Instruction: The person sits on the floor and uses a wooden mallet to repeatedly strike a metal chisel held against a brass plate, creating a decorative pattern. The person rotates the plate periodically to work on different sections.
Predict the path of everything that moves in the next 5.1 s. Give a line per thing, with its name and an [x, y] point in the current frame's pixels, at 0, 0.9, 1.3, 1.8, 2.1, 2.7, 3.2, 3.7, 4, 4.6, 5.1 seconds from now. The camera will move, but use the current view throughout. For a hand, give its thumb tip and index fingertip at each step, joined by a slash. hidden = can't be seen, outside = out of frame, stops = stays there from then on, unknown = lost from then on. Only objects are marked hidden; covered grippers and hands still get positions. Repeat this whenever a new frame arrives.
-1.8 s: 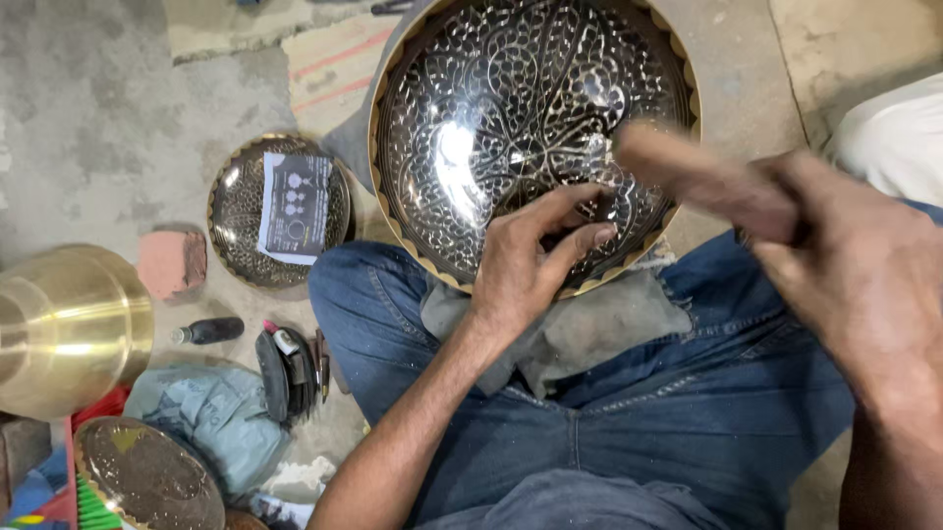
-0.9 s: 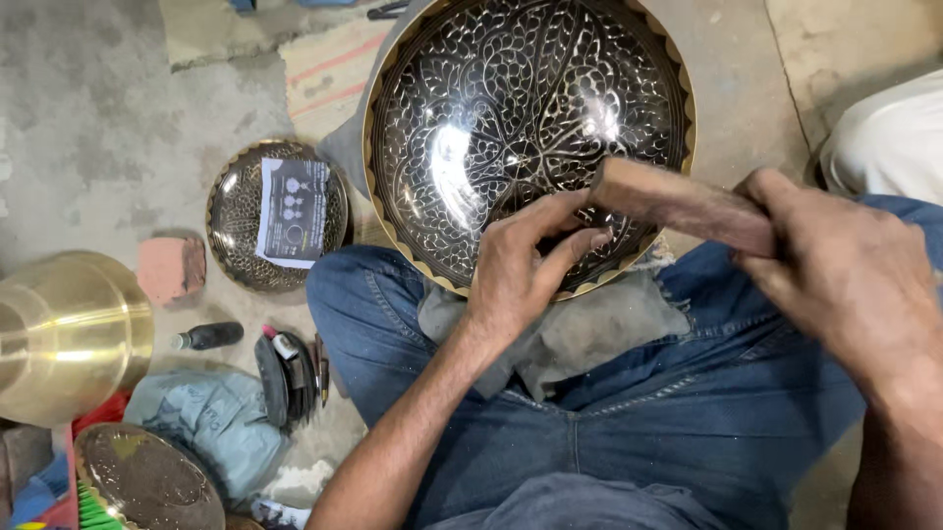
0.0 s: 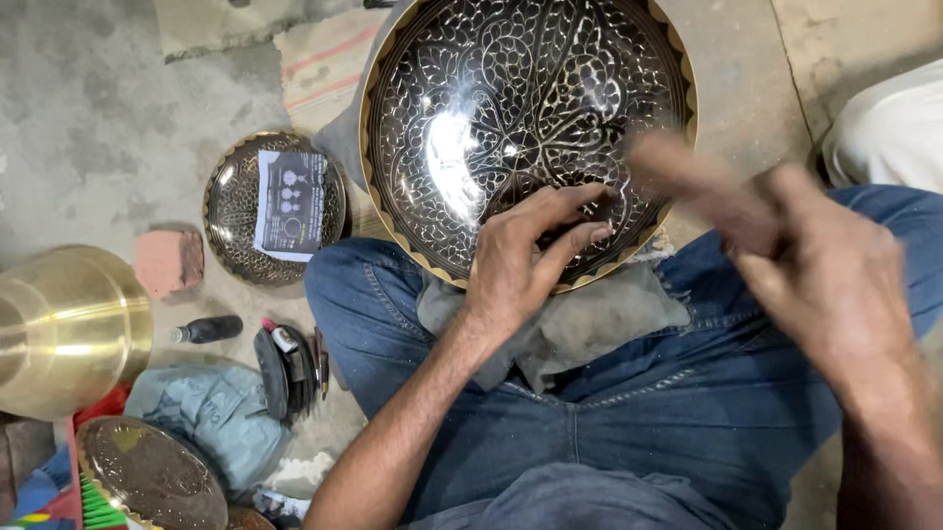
wooden mallet: [707, 191] [714, 201] [676, 219] [683, 217] [678, 220] [721, 207] [677, 236] [688, 221] [663, 201] [652, 185] [652, 186]
small metal chisel: [606, 200] [606, 203] [593, 213] [595, 213] [593, 215] [609, 209] [598, 219] [596, 209] [554, 205] stops
left hand: [603, 232]/[598, 192] [601, 234]/[600, 190] [599, 238]/[597, 200] [601, 238]/[601, 192] [599, 241]/[598, 202] [597, 239]/[603, 198] [596, 244]/[601, 200] [585, 239]/[587, 199] [568, 232]/[553, 199] stops
right hand: [728, 243]/[756, 200] [722, 249]/[770, 227] [727, 265]/[749, 222] [730, 266]/[749, 217] [733, 265]/[745, 232] [721, 274]/[758, 237] [722, 298]/[755, 257] [715, 288]/[744, 245] [724, 258]/[730, 197] [720, 209]/[733, 171] [711, 220]/[727, 175]

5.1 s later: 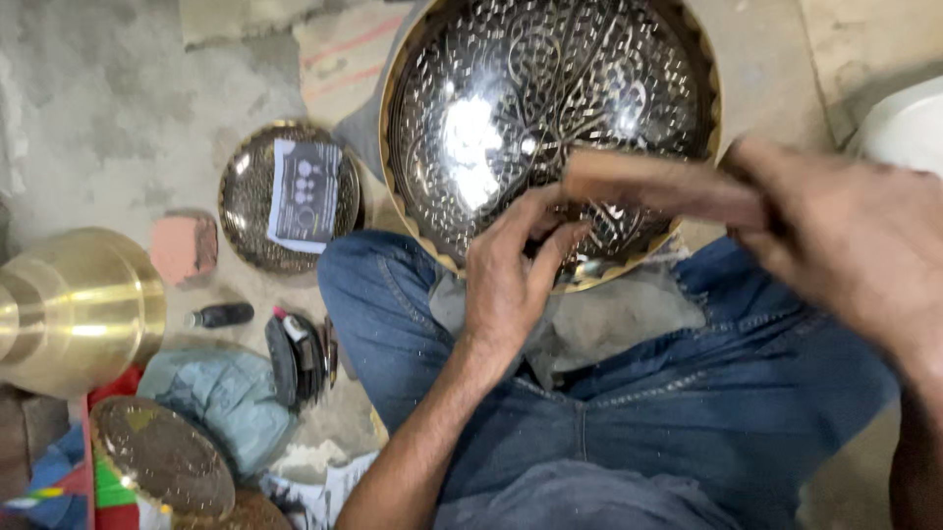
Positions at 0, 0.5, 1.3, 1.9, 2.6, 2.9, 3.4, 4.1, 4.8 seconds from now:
wooden mallet: [667, 187] [678, 167] [714, 107] [664, 169] [666, 187] [700, 134] [658, 206] [686, 198] [699, 208]
right hand: [726, 223]/[745, 179] [743, 233]/[763, 200] [730, 195]/[760, 144] [726, 217]/[741, 184] [724, 228]/[744, 182] [720, 232]/[741, 189] [729, 250]/[756, 216] [727, 265]/[753, 230] [728, 276]/[762, 235]

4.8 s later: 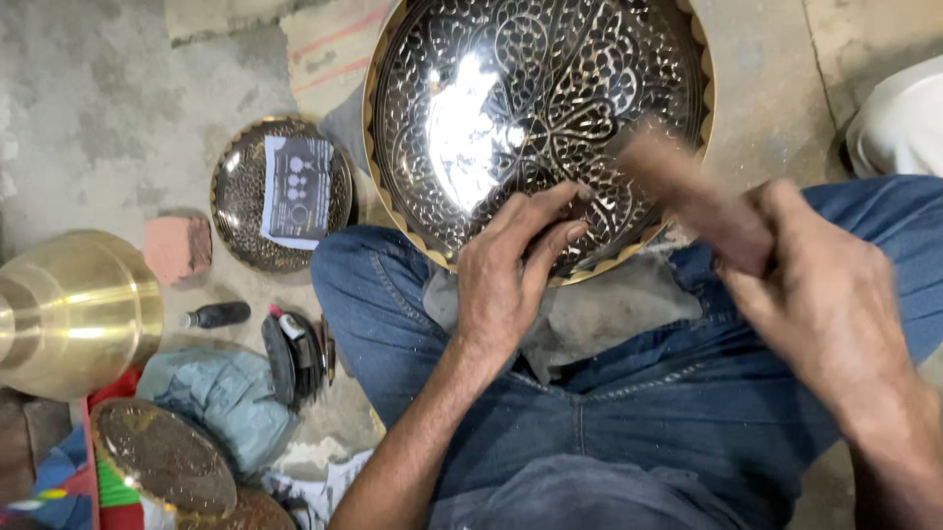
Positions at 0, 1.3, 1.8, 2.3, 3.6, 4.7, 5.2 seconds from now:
wooden mallet: [695, 196] [666, 223] [651, 202] [678, 167] [665, 195] [690, 192] [651, 213]
small metal chisel: [581, 200] [581, 209] [553, 204] [564, 195] [565, 204] [489, 186] [546, 194]
left hand: [578, 230]/[568, 186] [579, 231]/[576, 192] [562, 227]/[549, 186] [569, 225]/[560, 183] [568, 229]/[558, 185] [517, 210]/[505, 177] [550, 222]/[538, 183]
right hand: [726, 265]/[760, 222] [718, 281]/[747, 241] [718, 256]/[729, 203] [726, 218]/[751, 184] [722, 250]/[748, 201] [736, 264]/[759, 218] [715, 263]/[718, 209]

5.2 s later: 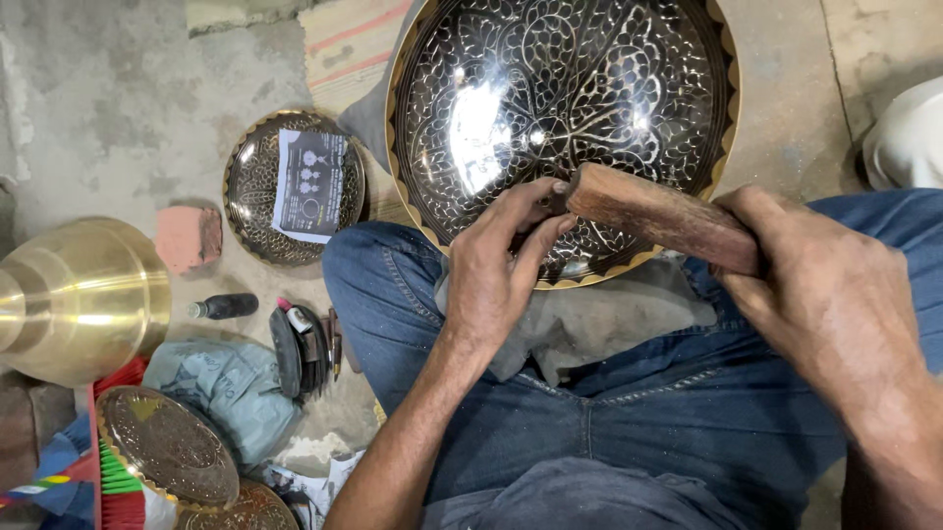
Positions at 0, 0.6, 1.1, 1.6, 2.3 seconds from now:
wooden mallet: [665, 218] [687, 211] [680, 203] [693, 207] [715, 213]
small metal chisel: [560, 196] [590, 210] [594, 209] [599, 206] [609, 201]
left hand: [563, 224]/[552, 184] [596, 232]/[586, 190] [604, 234]/[594, 199] stops
right hand: [728, 270]/[733, 216] [739, 274]/[751, 220] [738, 265]/[757, 217] [753, 255]/[771, 210] [758, 269]/[781, 214]

